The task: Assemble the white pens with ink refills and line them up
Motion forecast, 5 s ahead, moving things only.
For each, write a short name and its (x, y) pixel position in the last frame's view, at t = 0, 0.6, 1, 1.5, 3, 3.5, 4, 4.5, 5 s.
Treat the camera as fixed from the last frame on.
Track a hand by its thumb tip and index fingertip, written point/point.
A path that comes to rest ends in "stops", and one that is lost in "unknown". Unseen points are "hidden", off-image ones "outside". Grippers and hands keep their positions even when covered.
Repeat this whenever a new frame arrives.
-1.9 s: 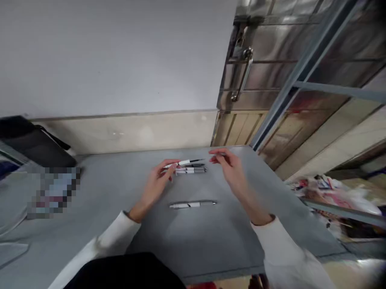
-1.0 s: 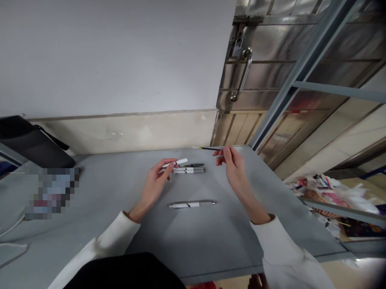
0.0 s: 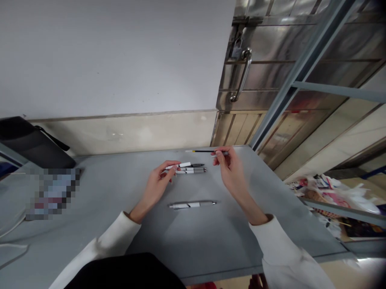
black ink refill: (203, 151) (204, 154) (205, 153) (203, 150) (197, 154) (197, 154) (203, 154) (204, 159) (199, 162)
right hand: (218, 149)/(216, 153) (223, 147)/(219, 160) (223, 146)/(220, 162) (217, 150)/(216, 154) (210, 154)/(210, 157) (210, 154)/(210, 157) (220, 148)/(219, 167) (222, 147)/(224, 169) (214, 151)/(217, 171)

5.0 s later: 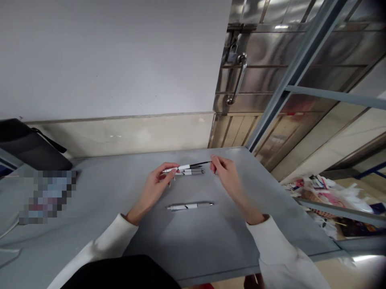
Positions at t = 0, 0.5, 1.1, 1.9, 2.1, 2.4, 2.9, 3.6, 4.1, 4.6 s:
white pen: (180, 169) (182, 169) (180, 168) (181, 167) (184, 168) (185, 169) stops
right hand: (211, 153)/(214, 172) (200, 162)/(204, 175) (210, 159)/(208, 157) (202, 162)/(202, 160) (197, 167)/(197, 165) (196, 167)/(197, 166) (197, 167)/(195, 165) (198, 164)/(196, 167) stops

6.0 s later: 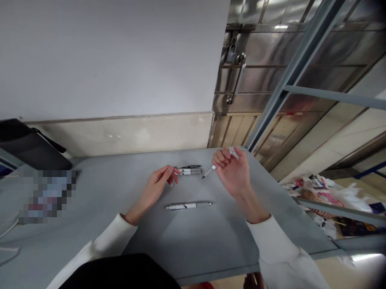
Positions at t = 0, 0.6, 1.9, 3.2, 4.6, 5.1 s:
white pen: (216, 165) (216, 166) (213, 162) (186, 192) (189, 201) (189, 201)
left hand: (173, 167)/(180, 174) (173, 168)/(180, 175) (178, 172)/(182, 170) (179, 193)/(178, 195) (172, 178)/(178, 176) (172, 179)/(178, 177)
right hand: (232, 144)/(234, 159) (232, 144)/(232, 158) (215, 153)/(215, 155) (196, 192)/(193, 194) (202, 174)/(198, 174) (201, 174)/(196, 174)

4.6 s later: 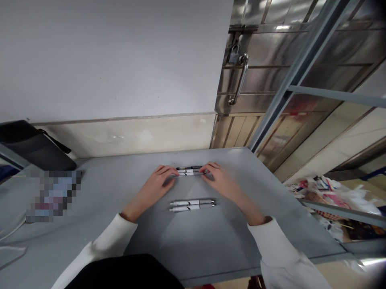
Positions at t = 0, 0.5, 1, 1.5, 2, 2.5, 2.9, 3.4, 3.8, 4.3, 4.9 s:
left hand: (175, 178)/(180, 177) (175, 180)/(181, 177) (177, 181)/(181, 179) (178, 177)/(182, 175) (177, 171)/(181, 177) (177, 169)/(182, 172) (182, 175)/(184, 171) (182, 175)/(184, 172) (181, 175)/(185, 174) (180, 173)/(183, 173) (179, 172)/(181, 173)
right hand: (205, 175)/(201, 175) (204, 175)/(199, 174) (201, 175)/(198, 176) (197, 176)/(195, 176) (198, 170)/(194, 178) (195, 171)/(193, 171) (196, 172)/(193, 170) (196, 170)/(194, 172) (194, 171)/(193, 173) (197, 169)/(196, 167) (208, 159)/(206, 159)

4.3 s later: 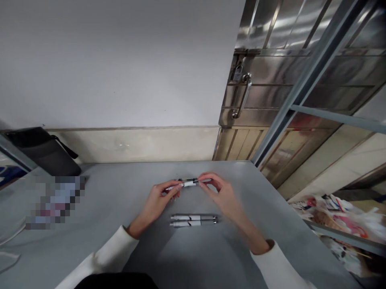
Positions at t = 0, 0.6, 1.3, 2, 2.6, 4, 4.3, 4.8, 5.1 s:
black ink refill: hidden (196, 180) (196, 180) (206, 169) (204, 169) (201, 170) stops
right hand: (199, 183)/(198, 181) (210, 173)/(208, 173) (205, 177)/(203, 183) (221, 167)/(218, 175) (217, 170)/(215, 172) (215, 170)/(212, 177) (214, 172)/(212, 172) (213, 172)/(212, 172) (218, 169)/(216, 178)

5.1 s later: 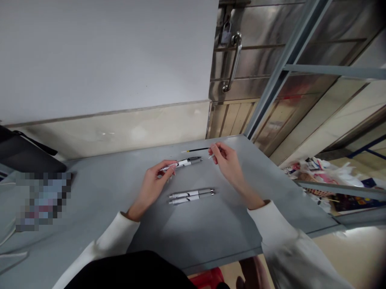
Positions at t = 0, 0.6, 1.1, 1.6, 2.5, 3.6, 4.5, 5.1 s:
black ink refill: (197, 149) (201, 147) (197, 149) (198, 148) (196, 152) (190, 160) (189, 157) hidden
right hand: (211, 143)/(210, 154) (217, 139)/(214, 155) (211, 144)/(211, 153) (211, 145)/(209, 147) (209, 145)/(209, 153) (199, 151)/(195, 160) (209, 146)/(206, 152) (196, 157)/(194, 159)

